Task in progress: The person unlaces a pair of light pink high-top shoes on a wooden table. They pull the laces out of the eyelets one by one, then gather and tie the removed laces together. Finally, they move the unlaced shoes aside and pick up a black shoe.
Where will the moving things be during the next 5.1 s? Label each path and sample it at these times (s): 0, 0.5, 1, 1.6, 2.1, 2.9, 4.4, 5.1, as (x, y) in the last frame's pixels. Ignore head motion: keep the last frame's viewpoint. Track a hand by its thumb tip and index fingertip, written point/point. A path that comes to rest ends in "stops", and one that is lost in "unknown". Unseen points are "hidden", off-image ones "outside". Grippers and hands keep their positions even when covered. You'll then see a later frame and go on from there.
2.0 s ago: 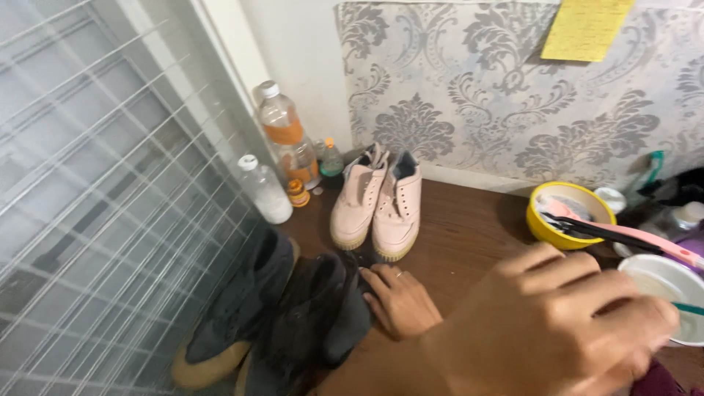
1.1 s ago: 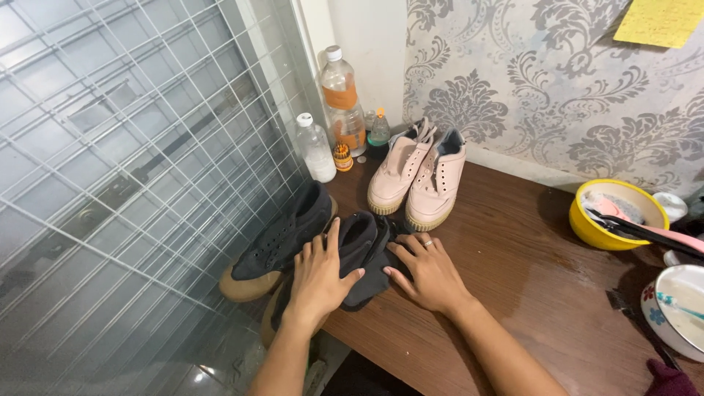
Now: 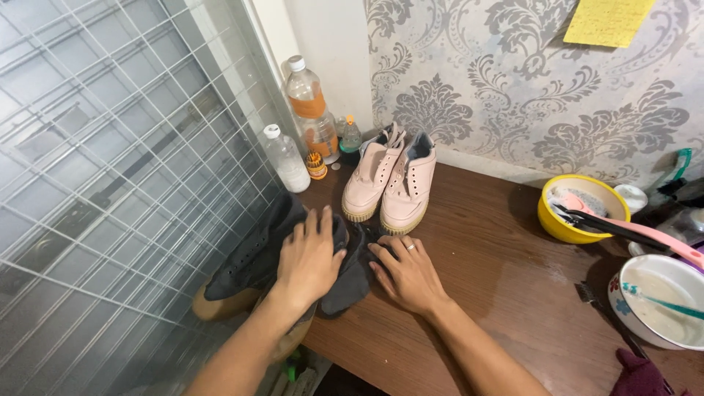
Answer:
light pink shoelace bundle: (393, 136) (390, 138) (400, 112) (465, 201) (484, 232) (484, 229) (479, 226) (485, 218)
left hand: (344, 252)/(326, 209) (389, 151)/(383, 141) (393, 104)/(391, 111) (459, 191)/(455, 194) (480, 242)/(482, 228) (481, 234)/(480, 225) (481, 233)/(479, 229) (486, 234)/(489, 226)
right hand: (373, 265)/(371, 250) (397, 243)/(395, 227) (404, 235)/(403, 218) (474, 224)/(481, 215) (494, 248)/(495, 231) (494, 244)/(491, 233) (488, 243)/(490, 236) (495, 242)/(499, 235)

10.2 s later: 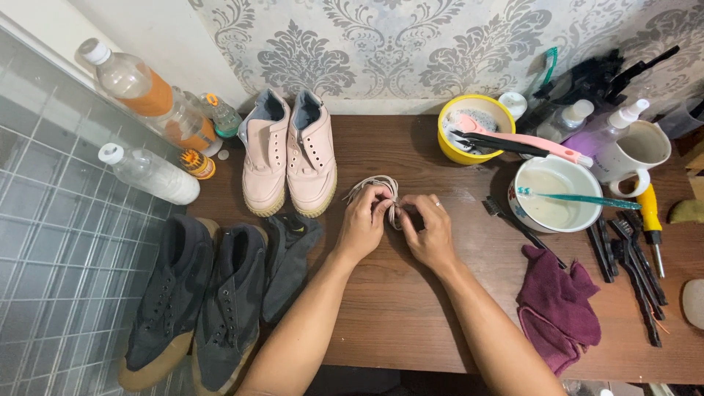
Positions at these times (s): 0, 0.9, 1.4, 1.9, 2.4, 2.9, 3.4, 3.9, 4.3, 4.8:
light pink shoelace bundle: (385, 195) (385, 193) (384, 193) (380, 196) (382, 193) (389, 194) (396, 196) (306, 143) (252, 90) (274, 114)
left hand: (390, 197)/(390, 196) (396, 198)/(394, 196) (395, 198)/(392, 195) (377, 191)/(378, 192) (388, 196)/(387, 193) (392, 207)/(393, 199) (391, 207)/(388, 195) (284, 144)/(290, 125) (212, 87)/(227, 66) (265, 124)/(278, 118)
right hand: (399, 211)/(400, 205) (401, 210)/(402, 203) (402, 209)/(403, 205) (391, 215)/(393, 212) (397, 212)/(398, 206) (397, 209)/(394, 196) (416, 198)/(415, 188) (421, 202)/(422, 178) (416, 206)/(417, 183) (413, 204)/(413, 183)

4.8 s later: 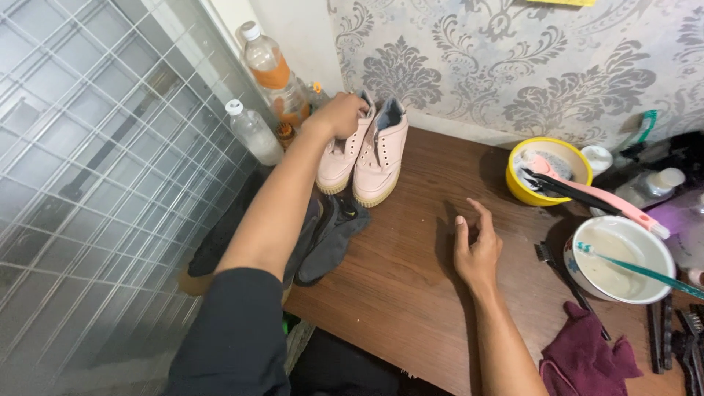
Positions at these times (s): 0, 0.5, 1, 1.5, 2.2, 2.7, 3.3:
black sneaker with gum sole: (301, 231) (301, 231) (283, 245) (264, 250) (252, 236) (299, 237) (412, 339)
dark gray and lime socks: (333, 236) (333, 236) (333, 236) (321, 240) (320, 251) stops
left hand: (355, 116)/(367, 114) (324, 163)/(325, 126) (305, 273)/(273, 227) (274, 258)/(251, 231) (228, 238)/(249, 221) (273, 230)/(298, 224) (343, 253)/(435, 276)
right hand: (464, 220)/(469, 201) (457, 222)/(461, 203) (370, 270)/(369, 258) (372, 269)/(373, 259) (373, 271)/(380, 271) (366, 278)/(369, 255) (472, 342)/(495, 292)

